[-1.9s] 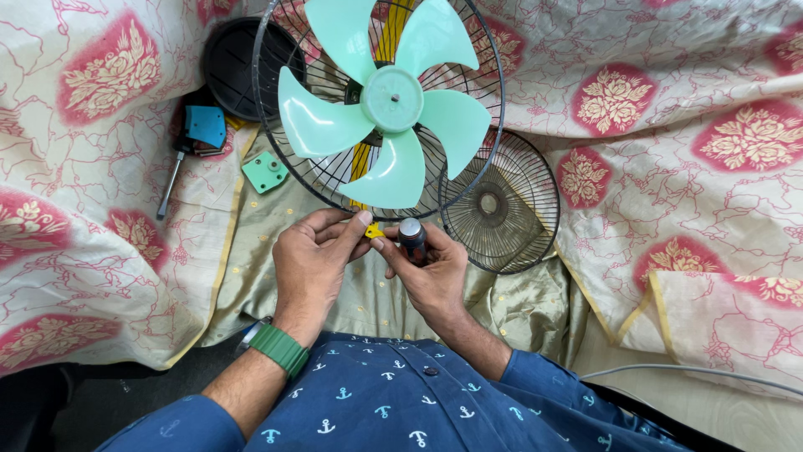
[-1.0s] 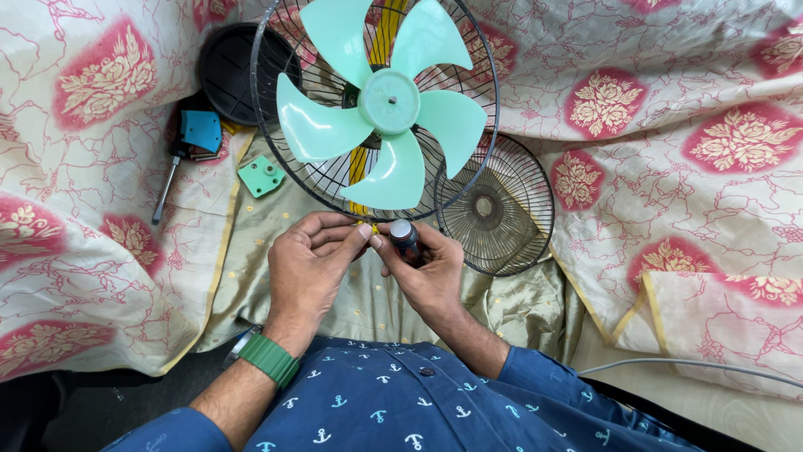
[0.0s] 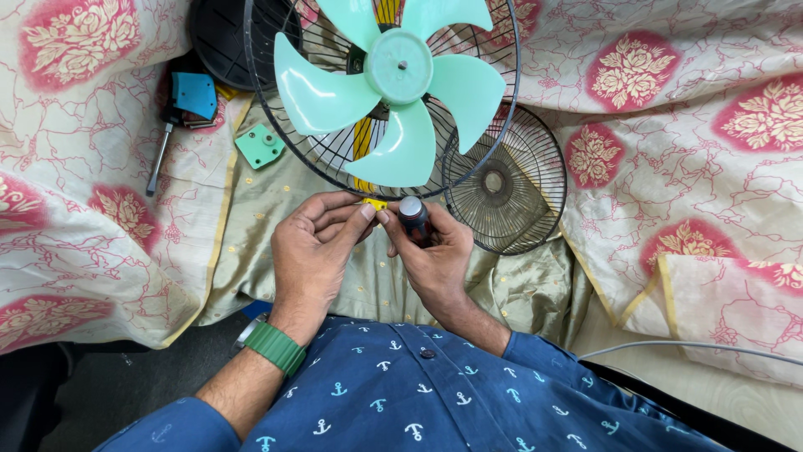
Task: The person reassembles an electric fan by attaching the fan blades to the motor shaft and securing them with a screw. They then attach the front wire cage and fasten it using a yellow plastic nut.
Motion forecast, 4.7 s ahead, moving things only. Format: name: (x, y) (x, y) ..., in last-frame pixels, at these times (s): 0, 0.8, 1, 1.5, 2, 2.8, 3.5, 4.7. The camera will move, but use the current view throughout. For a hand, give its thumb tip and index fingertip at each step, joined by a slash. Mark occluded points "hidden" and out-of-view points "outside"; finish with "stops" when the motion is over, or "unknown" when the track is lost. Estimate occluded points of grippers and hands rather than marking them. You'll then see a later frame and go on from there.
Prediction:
red and black screwdriver: (415, 222) (421, 222) (421, 229) (426, 231) (472, 230) (447, 225) (427, 219) (430, 213)
small yellow plastic piece: (375, 205) (377, 205) (380, 206) (381, 211) (393, 207) stops
left hand: (366, 212)/(361, 199) (370, 208)/(362, 201) (374, 207)/(362, 203) (381, 210)/(363, 190) (390, 203)/(402, 204) (387, 198)/(399, 200) stops
right hand: (386, 217)/(391, 206) (387, 215)/(389, 210) (393, 215)/(390, 213) (393, 222)/(392, 221) (455, 216)/(452, 218) (429, 219)/(429, 221) (421, 217)/(428, 212) (420, 210)/(426, 201)

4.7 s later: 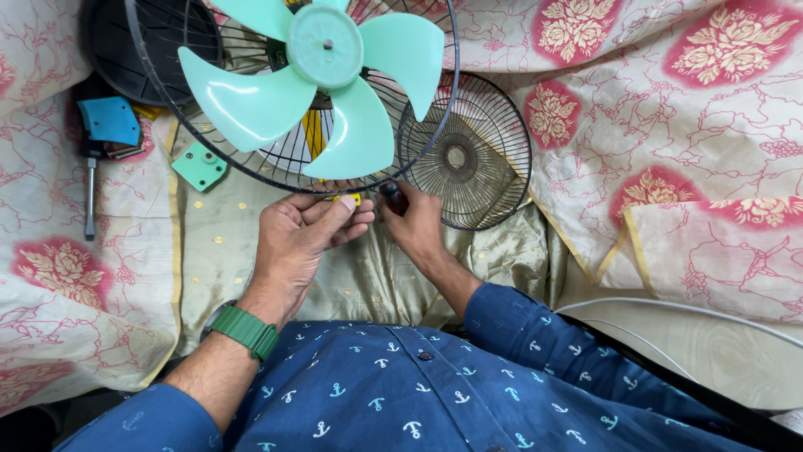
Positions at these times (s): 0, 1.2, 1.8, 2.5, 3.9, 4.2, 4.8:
red and black screwdriver: (397, 202) (403, 185) (391, 180) (416, 166) (440, 177) (410, 181) (396, 187)
small metal screw: hidden hidden hidden hidden (389, 147) (363, 165) (341, 187)
right hand: (385, 201)/(391, 191) (385, 183)/(386, 178) (382, 148)/(374, 155) (401, 134)/(405, 132) (399, 156)/(401, 150) (369, 178)/(368, 167) (359, 193)/(358, 183)

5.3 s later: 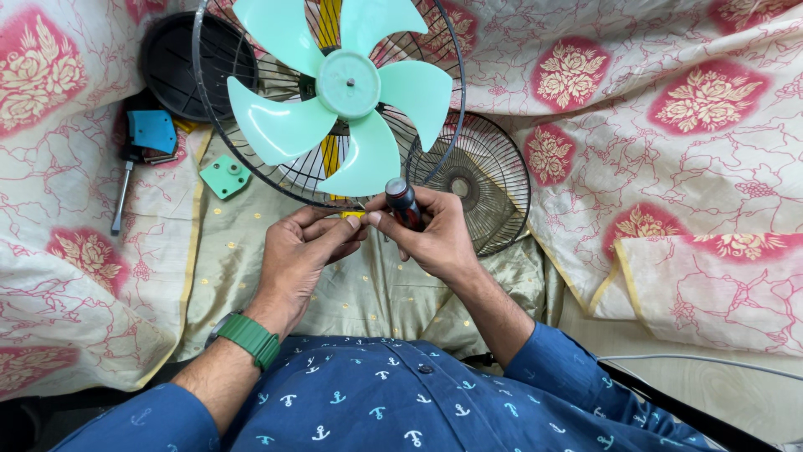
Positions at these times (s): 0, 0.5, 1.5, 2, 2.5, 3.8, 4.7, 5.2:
red and black screwdriver: (408, 211) (417, 209) (402, 215) (402, 215) (400, 213) (443, 194) (471, 200) (468, 224)
left hand: (350, 220)/(351, 213) (350, 223)/(351, 215) (356, 219)/(352, 213) (353, 212)/(357, 212) (355, 209)/(356, 213) (353, 202)/(362, 211) (349, 210)/(359, 207) (354, 212)/(363, 209)
right hand: (373, 216)/(372, 209) (381, 214)/(377, 207) (370, 222)/(369, 218) (371, 220)/(370, 213) (367, 217)/(367, 210) (429, 205)/(426, 174) (458, 208)/(561, 161) (450, 232)/(537, 211)

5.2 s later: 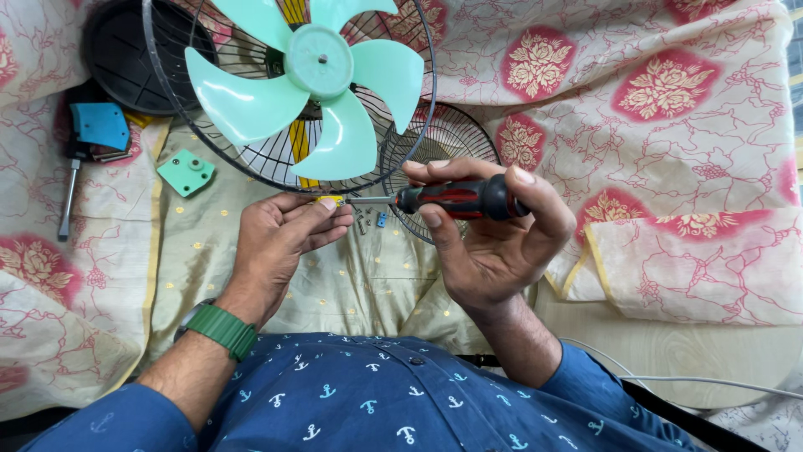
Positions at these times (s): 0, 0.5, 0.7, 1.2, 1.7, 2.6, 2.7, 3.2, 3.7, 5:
red and black screwdriver: (445, 200) (429, 204) (427, 205) (420, 203) (415, 201) (409, 197) stops
right hand: (426, 211)/(514, 180) (407, 216)/(486, 190) (406, 218)/(481, 187) (394, 218)/(471, 180) (401, 219)/(458, 184) (404, 208)/(444, 173) (396, 210)/(446, 171) (418, 213)/(461, 168) (417, 213)/(452, 178) (426, 214)/(449, 181)

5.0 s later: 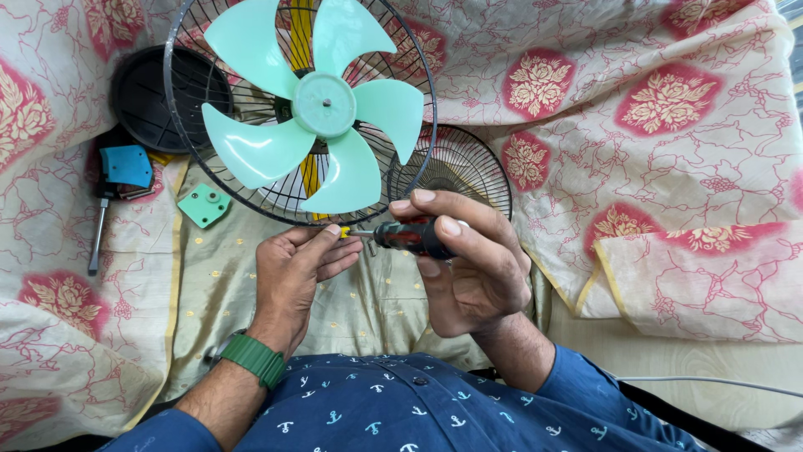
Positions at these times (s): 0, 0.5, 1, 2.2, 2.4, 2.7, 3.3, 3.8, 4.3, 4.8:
right hand: (427, 247)/(447, 218) (425, 258)/(451, 217) (404, 254)/(447, 213) (414, 252)/(455, 227) (403, 245)/(451, 218) (404, 251)/(459, 221) (426, 251)/(470, 223) (432, 258)/(483, 228) (414, 267)/(450, 240) (411, 263)/(440, 239)

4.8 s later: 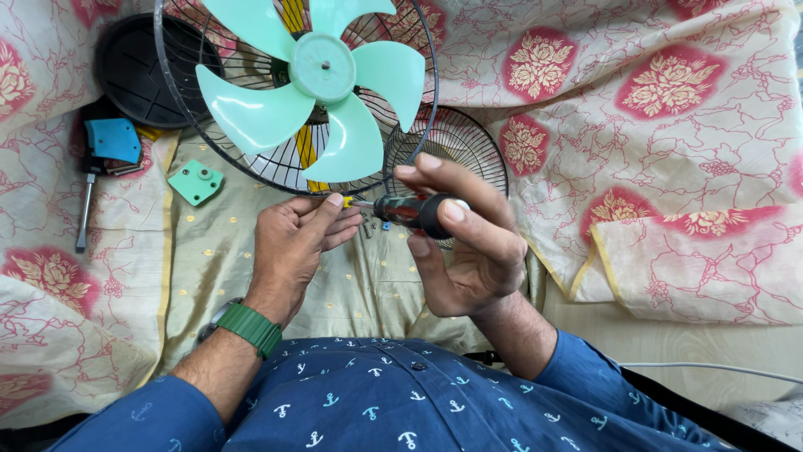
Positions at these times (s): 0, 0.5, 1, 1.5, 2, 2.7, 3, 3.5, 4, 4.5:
right hand: (414, 234)/(447, 206) (417, 237)/(461, 209) (413, 238)/(448, 207) (412, 238)/(446, 193) (396, 233)/(451, 197) (404, 237)/(445, 208) (397, 221)/(422, 208) (403, 228)/(424, 211) (381, 235)/(420, 214) (420, 224)/(450, 200)

